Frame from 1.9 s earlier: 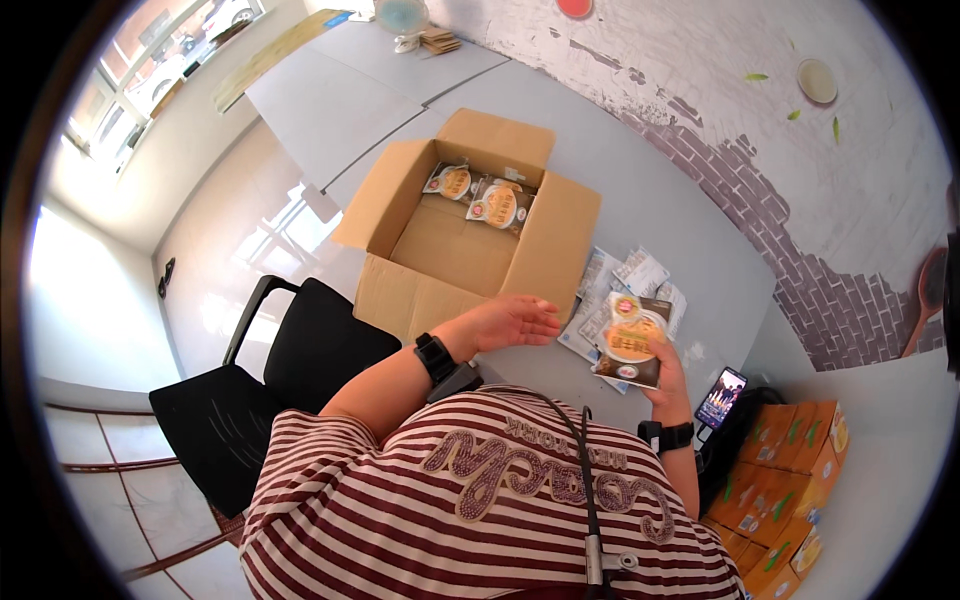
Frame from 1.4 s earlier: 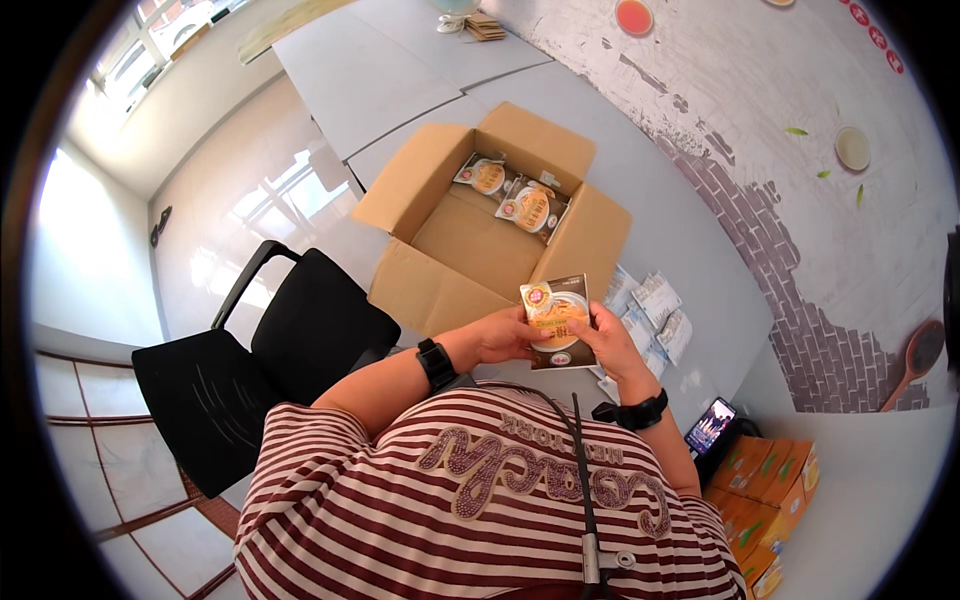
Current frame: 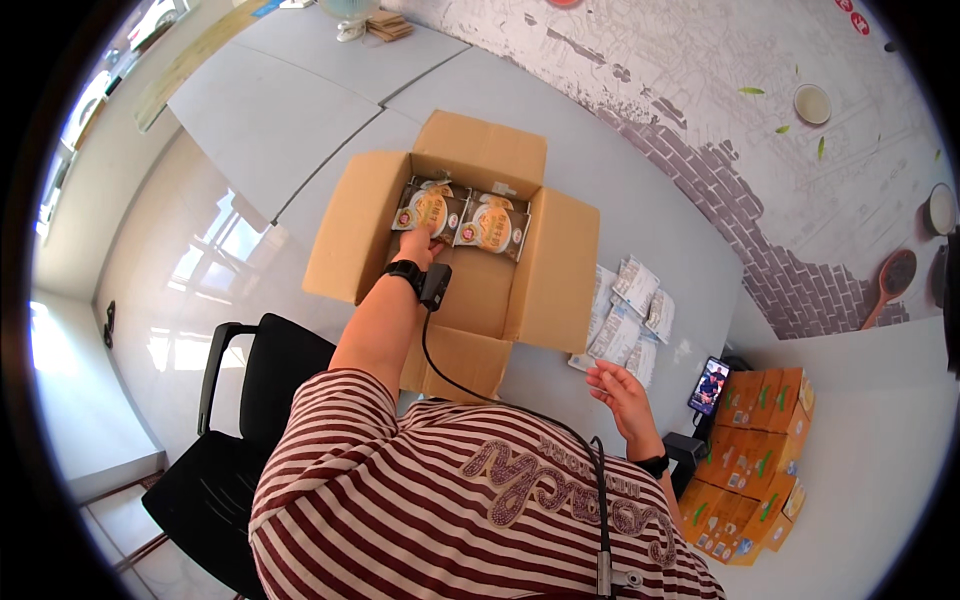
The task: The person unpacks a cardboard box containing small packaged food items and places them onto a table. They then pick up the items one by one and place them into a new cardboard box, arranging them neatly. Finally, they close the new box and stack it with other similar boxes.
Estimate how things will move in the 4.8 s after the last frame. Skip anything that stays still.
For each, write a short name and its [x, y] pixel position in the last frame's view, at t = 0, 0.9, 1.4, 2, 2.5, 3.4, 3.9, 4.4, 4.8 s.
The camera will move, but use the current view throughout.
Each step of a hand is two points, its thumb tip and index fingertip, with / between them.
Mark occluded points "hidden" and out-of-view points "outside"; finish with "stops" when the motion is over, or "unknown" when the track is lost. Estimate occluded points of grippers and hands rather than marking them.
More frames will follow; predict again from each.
brown and orange drink sachet: [660, 315] [660, 315] [660, 315] [660, 315] [644, 303] [584, 333] [556, 323] [489, 281] [426, 236]
left hand: [431, 223]/[432, 222] [441, 263]/[447, 265] [472, 348]/[474, 347] [468, 367]/[472, 367] [481, 358]/[479, 358] [561, 330]/[569, 329] [535, 309]/[547, 305] [490, 281]/[493, 264] [427, 239]/[430, 236]
right hand: [610, 374]/[599, 364] [609, 364]/[596, 356] [625, 333]/[617, 324] [612, 293]/[619, 266] [644, 273]/[647, 255] [613, 319]/[599, 303] [603, 323]/[584, 314] [598, 335]/[577, 321] [615, 351]/[596, 342]

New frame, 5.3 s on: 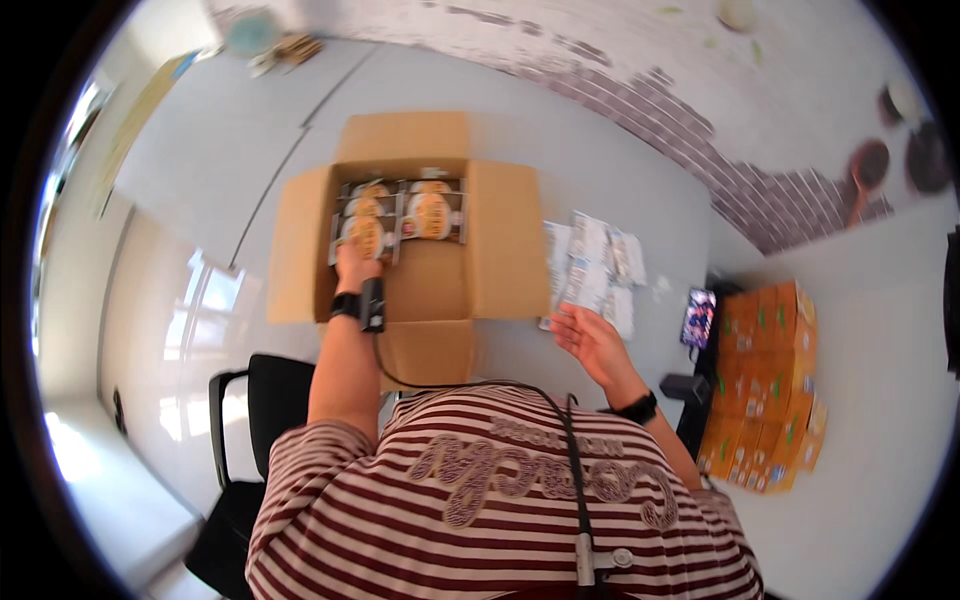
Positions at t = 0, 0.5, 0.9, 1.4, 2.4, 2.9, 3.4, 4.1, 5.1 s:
brown and orange drink sachet: [627, 256] [627, 256] [627, 256] [621, 252] [494, 318] [414, 262] [434, 233] stops
brown and orange drink sachet: [618, 309] [618, 309] [618, 309] [618, 309] [618, 309] [618, 309] [618, 309] [618, 309] [632, 273]
left hand: [357, 235]/[364, 226] [348, 251]/[359, 246] [372, 291]/[386, 279] [427, 324]/[442, 314] [468, 317]/[472, 296] [405, 270]/[401, 251] [424, 238]/[402, 224] [405, 263]/[400, 249] [457, 334]/[462, 326]
right hand: [583, 314]/[564, 308] [615, 293]/[603, 288] [638, 283]/[633, 283] [635, 261]/[634, 265] [545, 351]/[532, 343] [554, 343]/[544, 324] [577, 355]/[569, 338] [627, 323]/[628, 314] [638, 275]/[638, 271]

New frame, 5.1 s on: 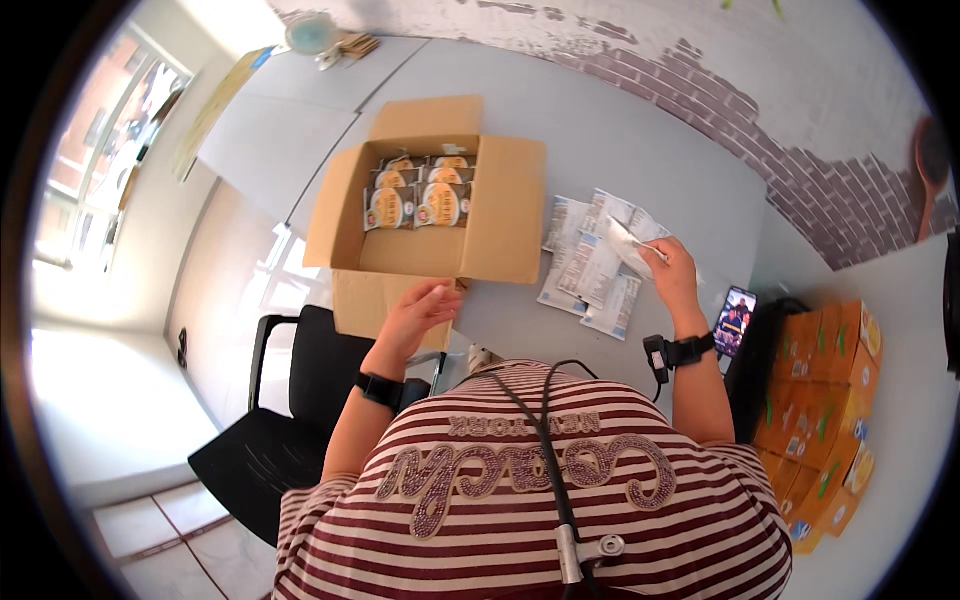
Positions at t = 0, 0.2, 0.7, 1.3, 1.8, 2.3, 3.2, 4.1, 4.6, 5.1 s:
brown and orange drink sachet: [630, 247] [550, 276] [451, 266] [389, 235] [400, 223] [400, 221] [389, 221] stops
dark brown and white chocolate drink sachet: [590, 270] [590, 270] [590, 270] [590, 270] [590, 270] [590, 270] [590, 270] [584, 259] [518, 282] [461, 252]
left hand: [437, 287]/[451, 284] [468, 281]/[504, 297] [435, 278]/[454, 256] [385, 245]/[393, 231] [402, 227]/[411, 220] [392, 219]/[405, 212] [375, 237]/[389, 228] [454, 289]/[481, 290] [479, 279]/[510, 293] [433, 261]/[442, 243]
right hand: [643, 253]/[646, 251] [584, 276]/[576, 267] [746, 287]/[739, 74] [573, 299]/[550, 49] [510, 288]/[505, 40] [531, 306]/[526, 30] [630, 274]/[627, 276] [603, 246]/[604, 253] [546, 275]/[541, 271] [527, 283]/[508, 258]

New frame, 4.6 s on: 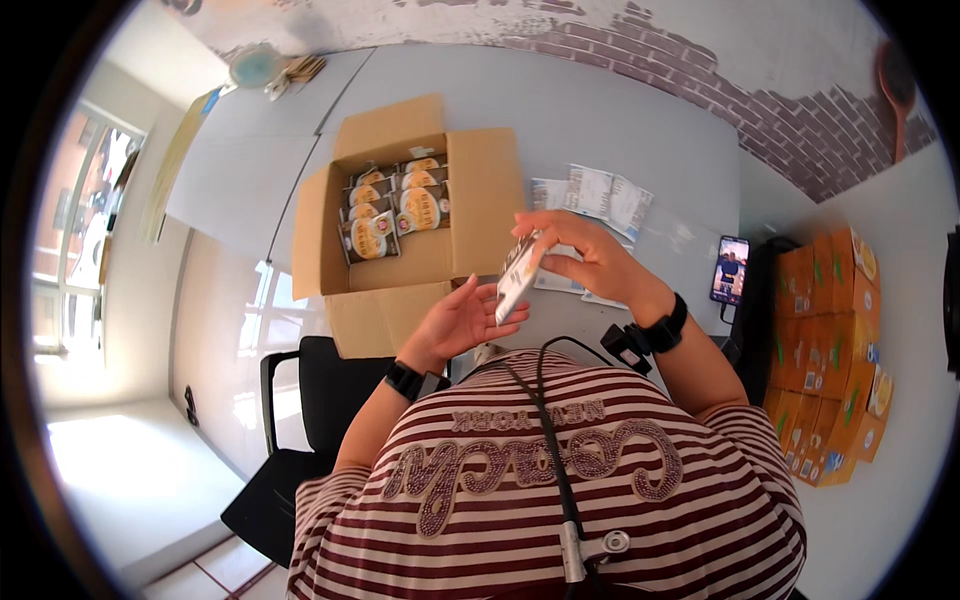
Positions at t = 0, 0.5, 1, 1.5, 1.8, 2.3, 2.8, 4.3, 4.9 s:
dark brown and white chocolate drink sachet: [519, 274] [451, 255] [419, 225] stops
brown and orange drink sachet: [590, 192] [590, 192] [590, 192] [590, 192] [590, 192] [590, 192] [587, 188] [380, 253] [376, 251]
left hand: [475, 278]/[509, 286] [423, 269]/[429, 249] [405, 236]/[408, 232] [417, 235]/[424, 232] [412, 233]/[416, 230] [379, 256]/[396, 249] [381, 296]/[405, 283] [379, 253]/[390, 241] [367, 251]/[376, 237]
right hand: [545, 261]/[539, 258] [526, 274]/[503, 251] [549, 275]/[532, 255] [564, 286]/[552, 265] [588, 257]/[578, 252] [612, 230]/[606, 231] [602, 204]/[600, 211] [565, 227]/[554, 224] [581, 249]/[574, 248]

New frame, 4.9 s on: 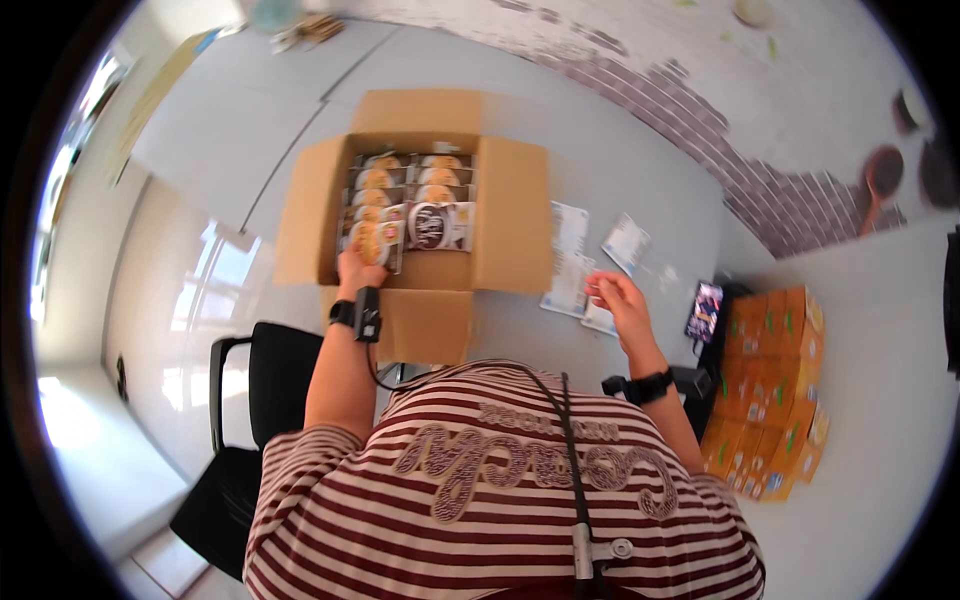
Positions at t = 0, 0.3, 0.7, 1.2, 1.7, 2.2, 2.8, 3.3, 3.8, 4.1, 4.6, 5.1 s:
brown and orange drink sachet: [626, 243] [626, 243] [626, 243] [621, 242] [627, 241] [524, 294] [445, 256] [438, 237] [434, 238] [432, 239] [440, 238] [440, 238]
brown and orange drink sachet: [602, 312] [602, 312] [602, 312] [602, 312] [602, 312] [602, 312] [602, 312] [602, 312] [602, 312] [602, 312] [606, 298] [603, 274]
left hand: [363, 239]/[373, 226] [354, 234]/[368, 224] [365, 240]/[379, 233] [400, 285]/[421, 275] [487, 297]/[512, 300] [497, 269]/[539, 276] [426, 260]/[432, 236] [422, 243]/[425, 233] [415, 239]/[429, 237] [413, 243]/[428, 243] [440, 269]/[461, 263] [520, 291]/[547, 303]
right hand: [608, 282]/[597, 279] [623, 302]/[615, 299] [634, 282]/[628, 280] [618, 267]/[615, 269] [639, 236]/[639, 243] [590, 273]/[586, 266] [594, 289]/[589, 275] [599, 306]/[594, 295] [619, 314]/[619, 309] [620, 315]/[620, 313] [609, 292]/[605, 293] [619, 279]/[617, 266]

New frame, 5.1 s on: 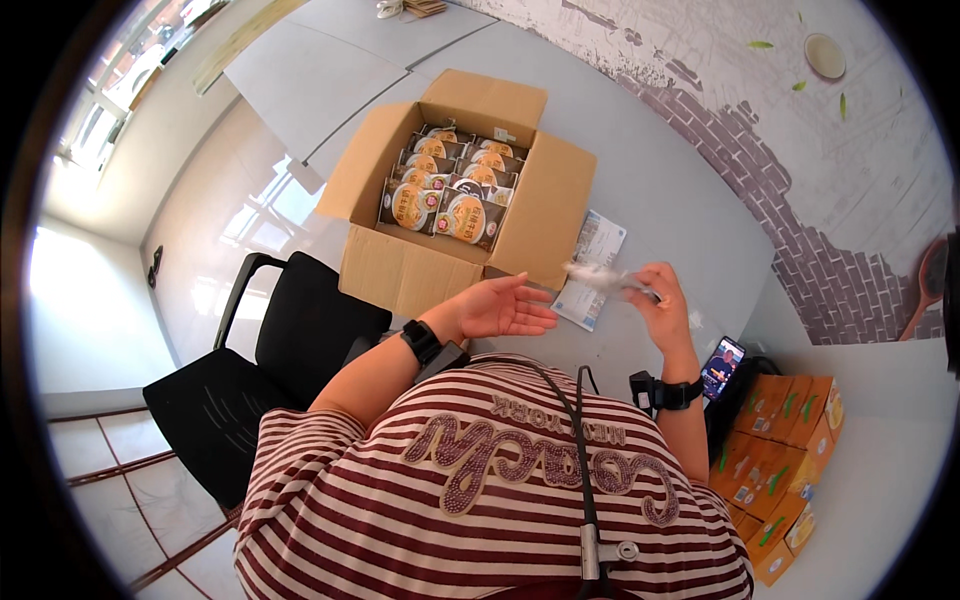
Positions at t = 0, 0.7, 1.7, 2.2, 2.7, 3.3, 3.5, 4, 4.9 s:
brown and orange drink sachet: [607, 279] [473, 218] [470, 242] stops
brown and orange drink sachet: [581, 301] [581, 301] [581, 301] [585, 297] [623, 272] [570, 297] [512, 253] [408, 215] [406, 222]
left hand: [526, 277]/[551, 299] [458, 226]/[465, 203] [469, 222]/[484, 212] [451, 240]/[457, 224] [478, 277]/[483, 268] [559, 267]/[586, 255] [498, 234]/[511, 218] [399, 210]/[403, 195] [408, 224]/[410, 200]
right hand: [628, 294]/[629, 280] [597, 293]/[596, 269] [592, 330]/[601, 323] [594, 298]/[605, 298] [634, 280]/[642, 281] [597, 276]/[593, 258] [610, 256]/[605, 236] [626, 285]/[621, 283] [605, 264]/[608, 272]

